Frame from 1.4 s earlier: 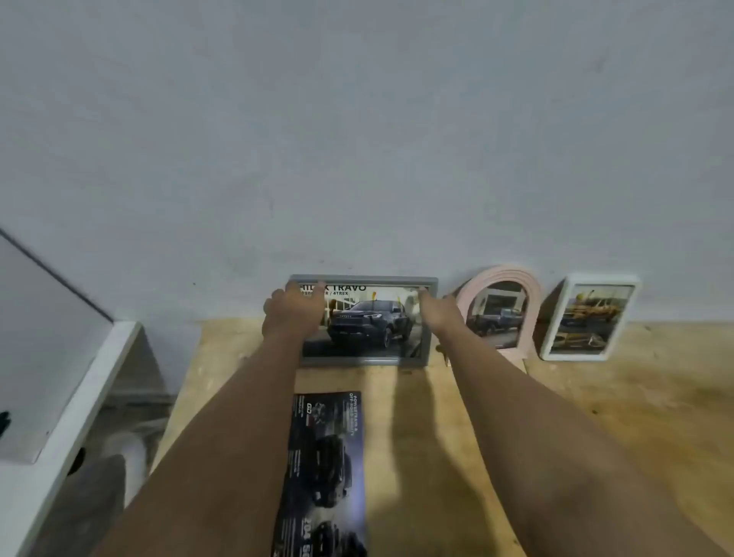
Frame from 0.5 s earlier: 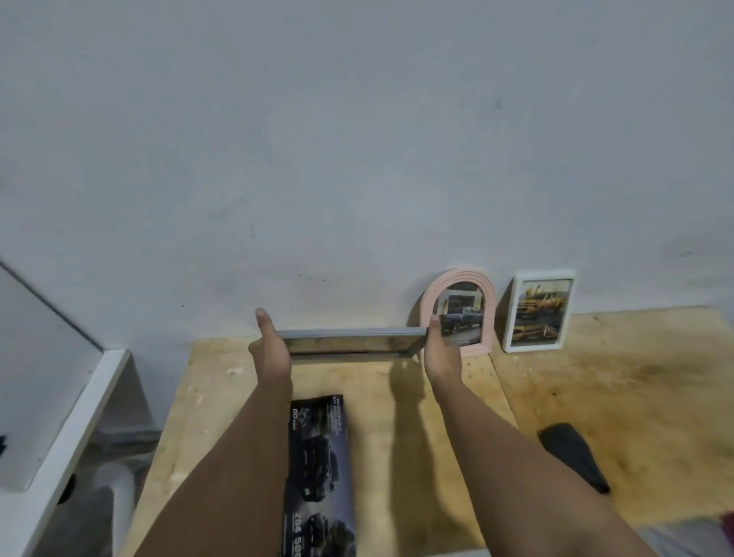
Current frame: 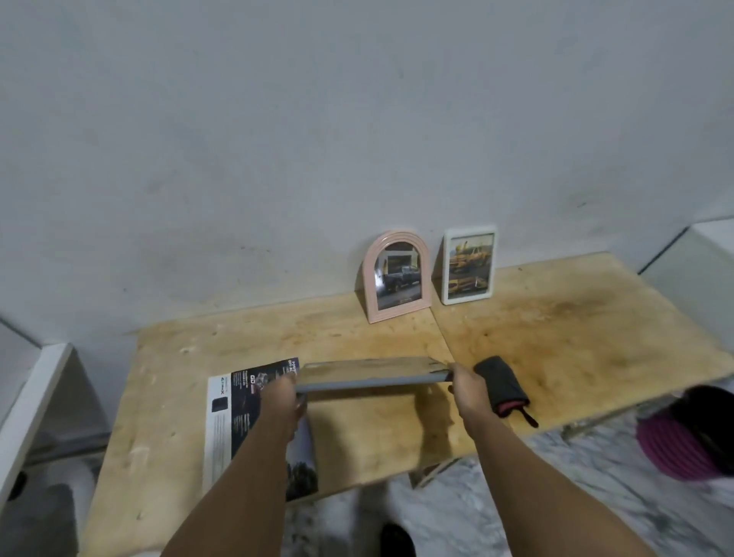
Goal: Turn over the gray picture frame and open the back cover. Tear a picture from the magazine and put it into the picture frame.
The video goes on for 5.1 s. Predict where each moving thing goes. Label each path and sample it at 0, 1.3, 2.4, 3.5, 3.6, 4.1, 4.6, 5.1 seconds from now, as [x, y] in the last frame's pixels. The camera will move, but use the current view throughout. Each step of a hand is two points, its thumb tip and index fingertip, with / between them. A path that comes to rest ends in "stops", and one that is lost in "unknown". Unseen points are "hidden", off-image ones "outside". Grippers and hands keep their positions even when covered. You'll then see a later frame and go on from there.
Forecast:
gray picture frame: [374, 382] [381, 396] stops
brown cardboard back cover: [373, 369] [381, 396] [381, 395] [398, 406] [409, 413] [465, 348] [491, 336] [488, 334]
left hand: [297, 379]/[303, 379] [316, 426]/[316, 415] [316, 419]/[311, 421] [321, 434]/[314, 425] [320, 435]/[314, 426] [317, 431]/[317, 425] [328, 420]/[318, 414] [330, 421]/[319, 414]
right hand: [453, 368]/[444, 380] [451, 412]/[445, 412] [444, 398]/[450, 404] [466, 391]/[463, 383] [475, 386]/[466, 380] [530, 368]/[528, 358] [554, 340]/[561, 339] [497, 372]/[512, 373]

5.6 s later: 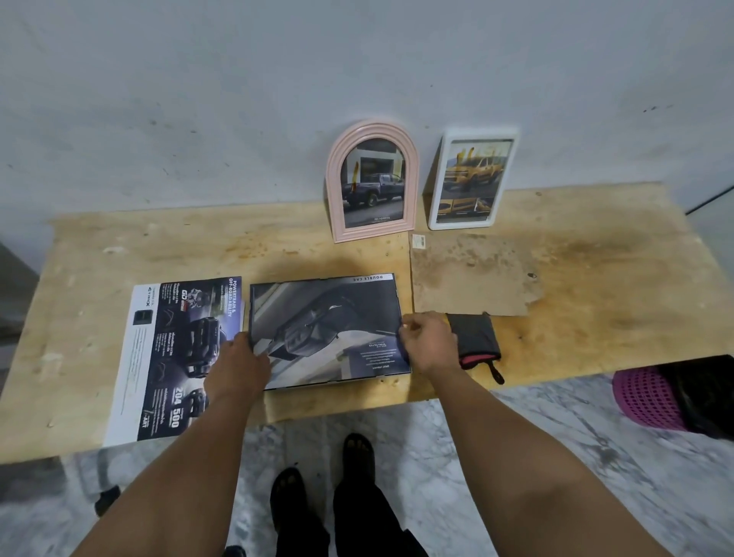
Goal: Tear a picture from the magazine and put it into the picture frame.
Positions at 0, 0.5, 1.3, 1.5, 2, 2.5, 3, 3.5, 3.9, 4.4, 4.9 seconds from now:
picture with dark truck and gray car seat: [328, 330] [328, 330] [327, 330] [327, 330] [327, 330] [326, 331] [327, 331] [324, 329] [322, 327] [270, 311] [64, 331]
left hand: [263, 354]/[251, 346] [260, 364]/[249, 342] [259, 364]/[248, 342] [258, 364]/[248, 341] [257, 363]/[248, 341] [255, 363]/[247, 340] [256, 363]/[248, 340] [256, 362]/[247, 340] [256, 360]/[247, 341] [193, 335]/[197, 341] outside
right hand: [403, 329]/[401, 325] [384, 332]/[396, 329] [380, 336]/[398, 330] [381, 339]/[399, 330] [388, 338]/[397, 330] [389, 343]/[384, 338] [391, 345]/[385, 334] [385, 335]/[398, 303] [397, 323]/[388, 315] [360, 302]/[353, 297] [177, 302]/[172, 296]

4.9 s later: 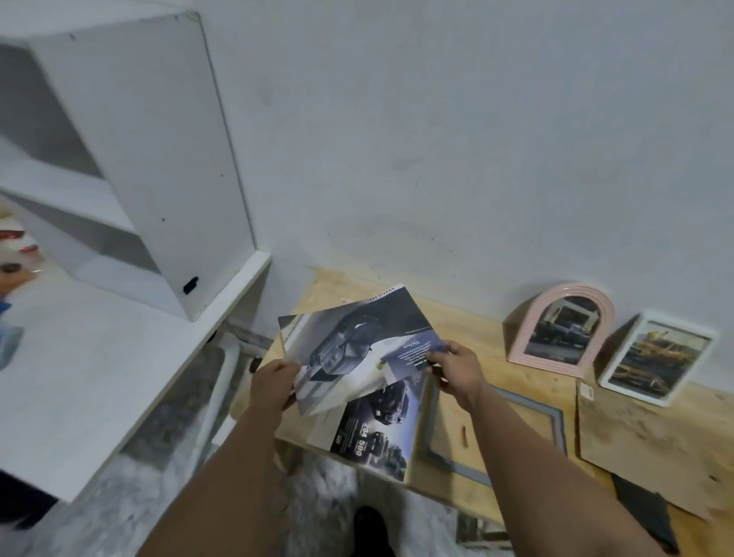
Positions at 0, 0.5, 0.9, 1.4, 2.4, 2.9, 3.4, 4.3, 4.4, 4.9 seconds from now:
picture with dark truck and gray car seat: [357, 348] [303, 365] [285, 372] stops
magazine page with purple car ad and car interior: [369, 423] [369, 423] [369, 423] [369, 423] [373, 402] [373, 401] [383, 387] [510, 409] [511, 412] [495, 430]
left hand: [297, 369]/[302, 370] [268, 405]/[261, 411] [266, 414]/[256, 425] [273, 398]/[259, 412] [357, 412]/[348, 385] [356, 411]/[348, 384] [357, 397]/[343, 374] [438, 388]/[439, 391] [440, 393]/[444, 393] [439, 407]/[435, 400]
right hand: [429, 360]/[428, 354] [368, 340]/[367, 338] [345, 341]/[344, 340] [364, 337]/[365, 327] [386, 369]/[392, 347] [385, 367]/[386, 343] [409, 349]/[409, 343] [580, 433]/[584, 432] [588, 445]/[595, 443] [558, 453]/[564, 449]

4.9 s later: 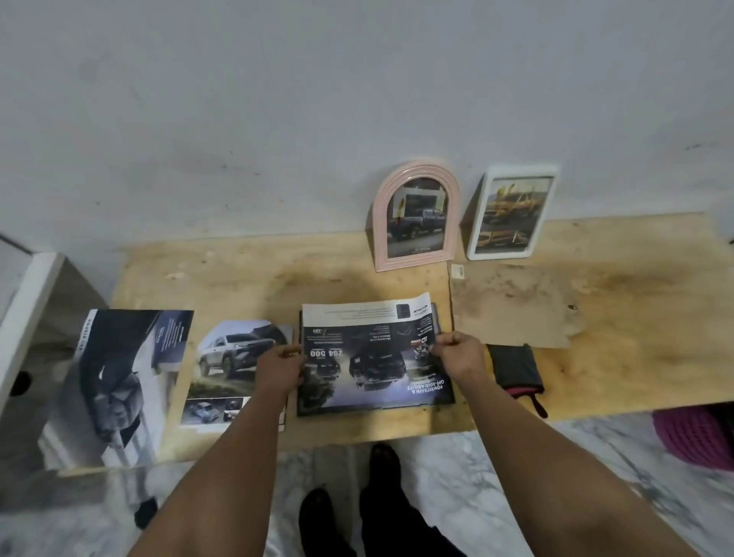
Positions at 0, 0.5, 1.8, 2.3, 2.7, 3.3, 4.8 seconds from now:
brown cardboard back cover: [514, 304] [514, 304] [514, 304] [514, 304] [509, 313] [519, 312] [376, 352]
left hand: [303, 360]/[301, 351] [307, 364]/[298, 358] [320, 369]/[316, 343] [310, 346]/[303, 339] [306, 344]/[305, 335] [312, 364]/[302, 344] [315, 390]/[302, 352]
right hand: [430, 352]/[434, 347] [438, 360]/[435, 352] [417, 350]/[416, 332] [536, 304]/[556, 305] [517, 309]/[587, 312] [583, 330]/[583, 325] [424, 362]/[450, 353]

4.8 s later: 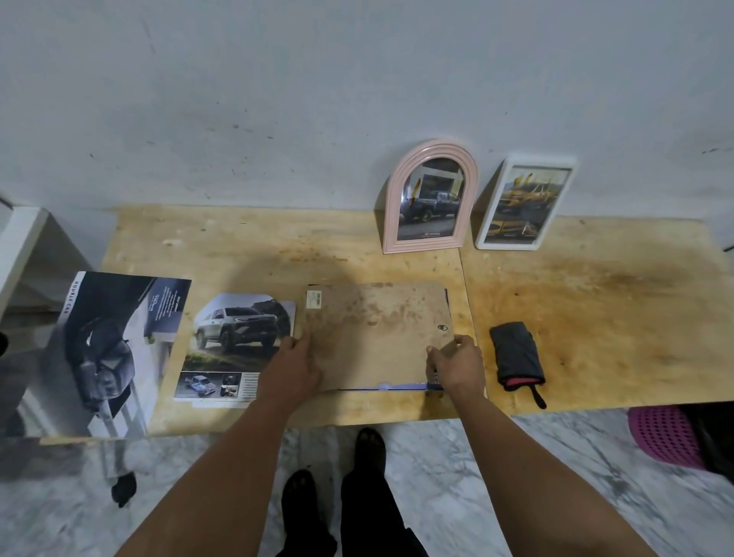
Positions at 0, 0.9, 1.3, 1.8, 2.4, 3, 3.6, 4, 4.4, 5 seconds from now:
left hand: [318, 368]/[306, 329] [320, 373]/[311, 330] [325, 376]/[329, 328] [341, 339]/[338, 318] [353, 340]/[350, 302] [353, 336]/[348, 297] [359, 343]/[348, 305] [359, 343]/[349, 305] [359, 344]/[349, 305] [350, 361]/[331, 317]
right hand: [430, 347]/[455, 340] [428, 357]/[460, 351] [412, 368]/[416, 335] [379, 343]/[391, 296] [369, 343]/[380, 300] [369, 344]/[380, 299] [387, 345]/[418, 302] [385, 349]/[412, 296] [384, 352]/[410, 297] [403, 367]/[427, 327]

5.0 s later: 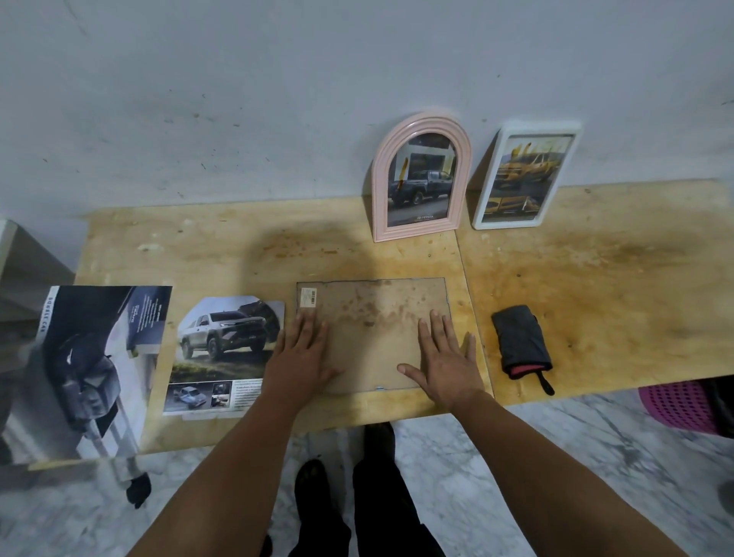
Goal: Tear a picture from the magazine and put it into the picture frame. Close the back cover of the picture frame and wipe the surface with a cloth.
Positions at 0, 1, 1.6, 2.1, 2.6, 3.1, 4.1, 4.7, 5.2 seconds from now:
gray picture frame: [374, 335] [385, 333] [377, 353] [383, 352] [375, 340] [376, 334] [387, 330] stops
magazine page with purple car ad and car interior: hidden hidden [376, 357] [384, 353] [375, 341] [376, 334] [385, 331] [383, 327] [388, 325]
dark gray and red cloth: [521, 340] [521, 340] [521, 340] [521, 340] [510, 339] [514, 332] [445, 353] [366, 285] [350, 310]
left hand: [344, 361]/[322, 315] [318, 384]/[312, 354] [270, 285]/[273, 298] [299, 342]/[303, 330] [298, 334]/[295, 317] [308, 331]/[305, 313] [343, 376]/[317, 333] [325, 356]/[314, 319] [322, 355]/[312, 318]
right hand: [401, 363]/[425, 319] [477, 346]/[471, 342] [475, 316]/[465, 312] [471, 343]/[462, 335] [511, 322]/[535, 322] [501, 326]/[515, 335] [451, 352]/[427, 351] [366, 283]/[365, 271] [345, 321]/[345, 310]

